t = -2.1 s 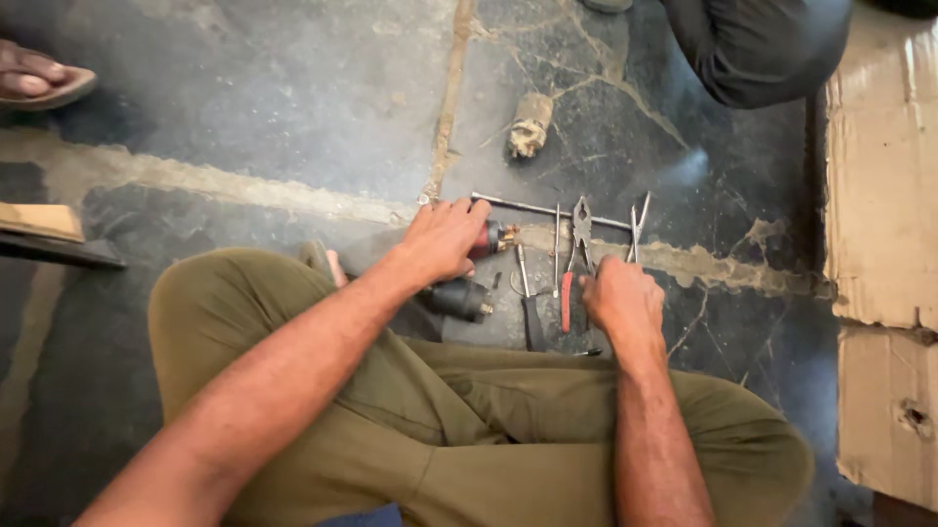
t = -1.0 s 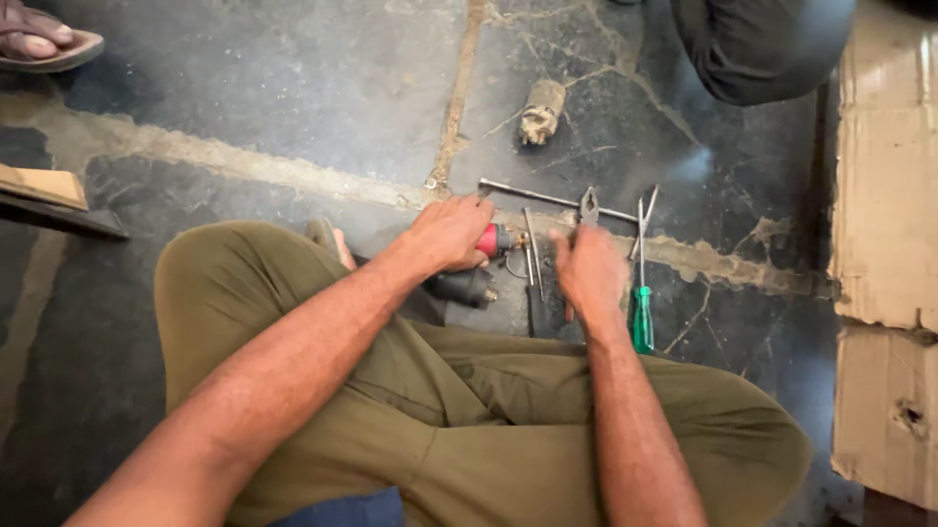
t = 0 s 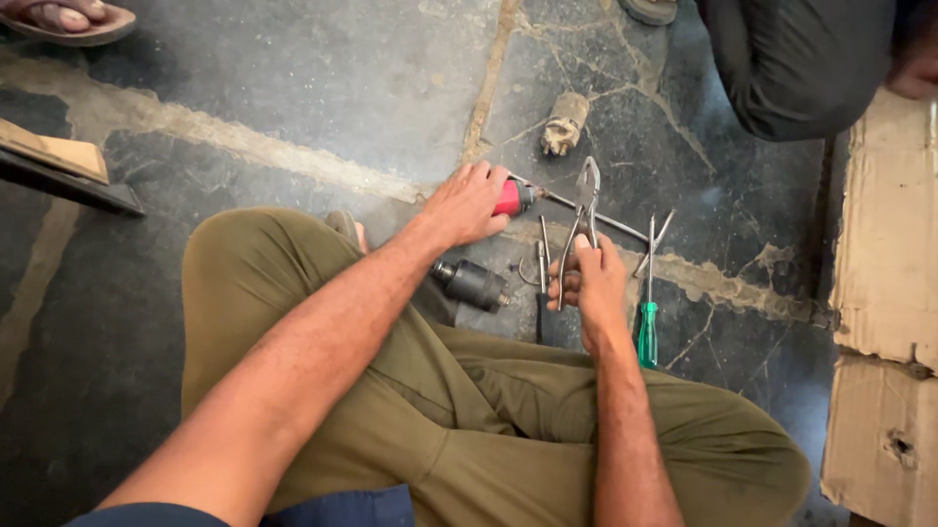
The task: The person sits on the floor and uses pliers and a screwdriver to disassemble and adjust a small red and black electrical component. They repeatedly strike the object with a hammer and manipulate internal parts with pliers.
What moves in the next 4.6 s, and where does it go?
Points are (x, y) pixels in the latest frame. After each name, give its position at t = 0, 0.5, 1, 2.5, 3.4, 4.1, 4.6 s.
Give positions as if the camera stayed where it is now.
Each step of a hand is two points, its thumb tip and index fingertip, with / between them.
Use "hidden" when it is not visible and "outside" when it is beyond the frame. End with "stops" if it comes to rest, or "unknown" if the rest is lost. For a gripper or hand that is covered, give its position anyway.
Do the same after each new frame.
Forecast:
red and black cylindrical solenoid: (507, 196) (510, 245) (502, 238) (499, 226) stops
pliers with one red grip: (585, 217) (597, 212) (777, 183) (827, 395) (599, 274) (658, 268) (633, 257)
left hand: (500, 219)/(493, 181) (500, 266)/(497, 233) (496, 256)/(488, 232) (576, 335)/(525, 317) (534, 254)/(571, 253) (532, 233)/(564, 218) (536, 250)/(575, 242)
right hand: (580, 240)/(574, 233) (565, 269)/(619, 217) (638, 238)/(751, 218) (669, 290)/(690, 289) (541, 275)/(578, 274) (547, 263)/(578, 262) (539, 258)/(574, 253)

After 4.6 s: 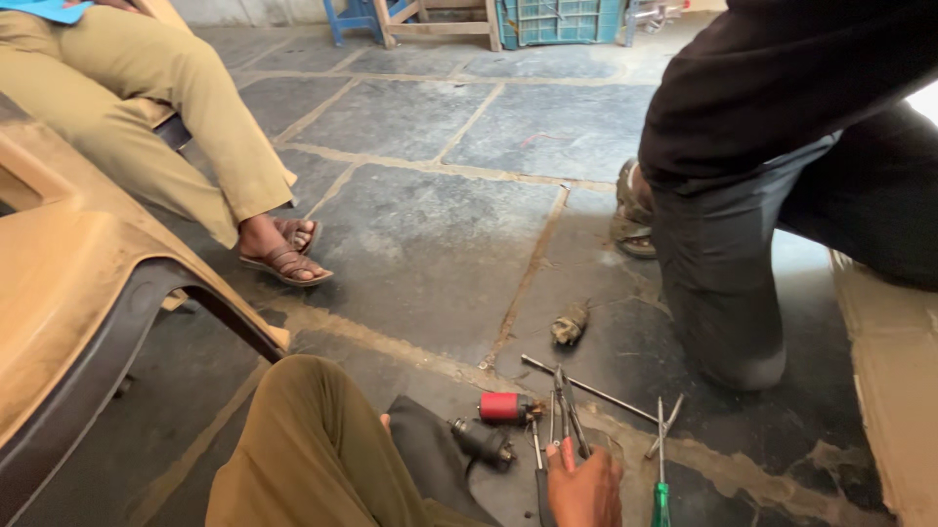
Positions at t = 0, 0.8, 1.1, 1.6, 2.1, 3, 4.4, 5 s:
pliers with one red grip: (567, 417) (598, 429) (555, 416) (520, 389) (520, 389) (520, 389) (515, 364) (469, 367)
black cylindrical solenoid: (482, 442) (482, 442) (489, 436) (498, 426) (505, 363) (488, 370) stops
short metal punch rod: (553, 417) (553, 417) (553, 417) (553, 417) (557, 425) (528, 406) (518, 378) hidden
left hand: (537, 434)/(574, 431) (436, 467)/(436, 428) (479, 477)/(510, 440) (482, 434)/(491, 413) (504, 380)/(507, 346) (518, 432)/(535, 401) (519, 404)/(522, 390) (517, 411)/(535, 382)
right hand: (552, 450)/(595, 453) (593, 472)/(643, 477) (582, 483)/(623, 475) (549, 455)/(567, 440) (554, 451)/(569, 451) (522, 409)/(528, 404) (540, 438)/(568, 381) (533, 437)/(527, 370)

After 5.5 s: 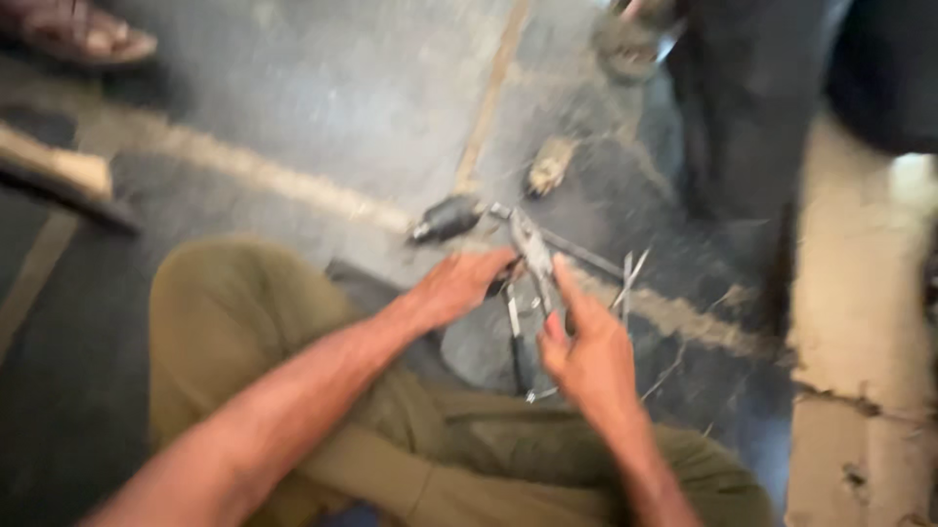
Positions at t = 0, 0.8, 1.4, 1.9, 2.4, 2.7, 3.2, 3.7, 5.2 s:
red and black cylindrical solenoid: (500, 278) (496, 280) (497, 281) (473, 279) (481, 290) (499, 273) (491, 294) (487, 289) (504, 287)
pliers with one red grip: (538, 263) (533, 276) (560, 266) (584, 302) (584, 302) (584, 302) (584, 302) (584, 302) (591, 267)
black-handled screwdriver: (517, 337) (517, 337) (517, 337) (539, 316) (513, 301) (516, 313) (521, 334) (526, 355) (526, 355)
left hand: (496, 271)/(512, 257) (511, 267)/(512, 262) (506, 272)/(507, 260) (479, 296)/(478, 259) (470, 295)/(477, 266) (479, 287)/(485, 253) (474, 305)/(489, 262) (491, 318)/(491, 277) (513, 276)/(512, 271)
right hand: (557, 323)/(569, 257) (556, 308)/(565, 245) (557, 316)/(577, 260) (487, 315)/(519, 275) (500, 317)/(504, 319) (510, 298)/(526, 313) (508, 323)/(515, 328) (562, 343)/(575, 324) (522, 293)/(553, 246)

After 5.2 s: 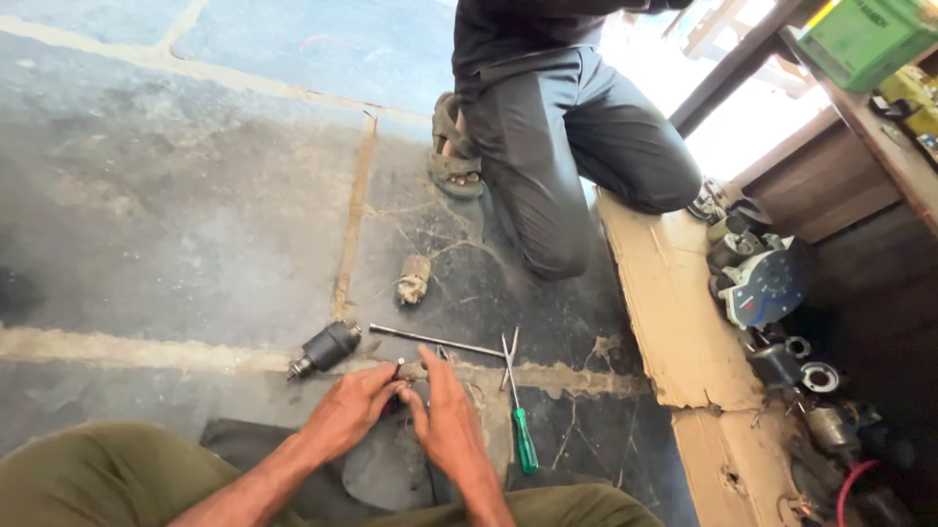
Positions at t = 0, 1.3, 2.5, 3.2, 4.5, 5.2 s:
pliers with one red grip: (441, 359) (451, 385) (550, 293) (403, 384) (636, 381) (420, 383)
right hand: (405, 399)/(422, 349) (449, 424)/(479, 415) (480, 357)/(511, 324) (436, 406)/(431, 345) (516, 370)/(569, 329) (443, 417)/(453, 375)

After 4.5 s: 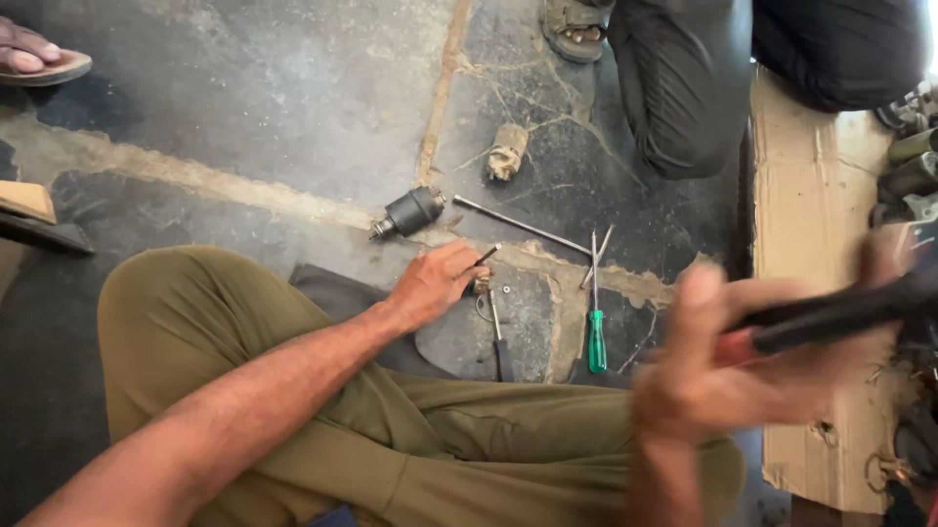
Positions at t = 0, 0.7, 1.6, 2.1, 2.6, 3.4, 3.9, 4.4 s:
red and black cylindrical solenoid: (471, 283) (472, 282) (460, 281) (454, 285) (447, 293) (434, 259) (458, 262) (456, 265)
pliers with one red grip: (828, 315) (506, 264) (502, 270) stops
black-handled screwdriver: (498, 338) (498, 338) (475, 300) (470, 299) (470, 315) (473, 303) (470, 287) (466, 292)
left hand: (483, 274)/(476, 267) (481, 275)/(477, 265) (438, 296)/(454, 258) (427, 302)/(436, 276) (441, 313)/(434, 282) (445, 290)/(433, 244) (461, 276)/(455, 240) (468, 300)/(470, 254)
right hand: (647, 271)/(739, 233) (527, 303)/(545, 262) (476, 320)/(488, 296) (466, 309)/(487, 321) (470, 326)/(478, 331) (467, 312)/(469, 319) (470, 294)/(473, 301) (458, 287)/(468, 287)

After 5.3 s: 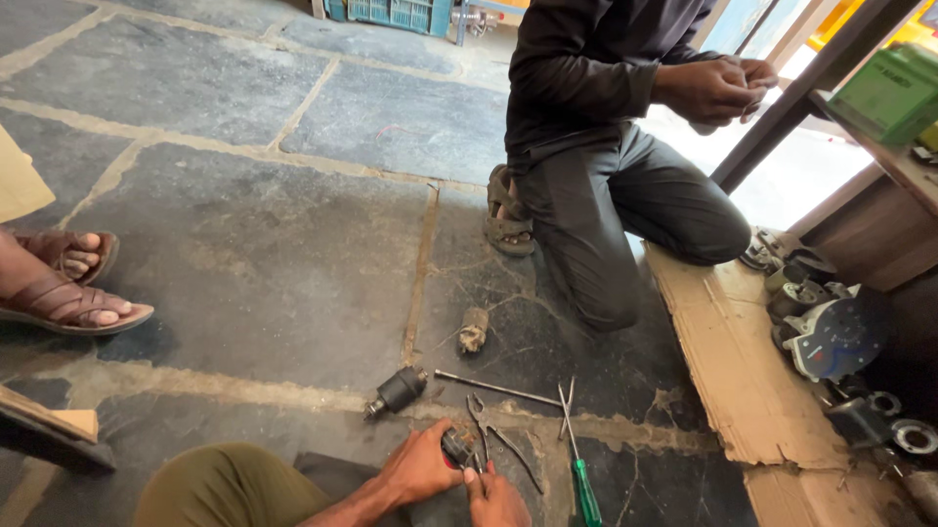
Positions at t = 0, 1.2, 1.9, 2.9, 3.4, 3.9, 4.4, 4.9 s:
red and black cylindrical solenoid: (457, 446) (426, 454) (421, 439) (448, 431) stops
pliers with one red grip: (487, 433) (490, 440) (514, 414) (494, 429) (488, 427) (594, 477) outside (717, 475)
black-handled screwdriver: (478, 467) (489, 505) stops
left hand: (466, 473)/(453, 430) (449, 448)/(446, 452) (436, 453)/(414, 439) (450, 434)/(456, 416) stops
right hand: (468, 470)/(475, 484) (484, 492)/(517, 456) (524, 439)/(518, 450) (500, 464)/(508, 407) (507, 463)/(519, 442) (528, 460)/(555, 442) (575, 445)/(594, 439) (574, 435)/(600, 421)

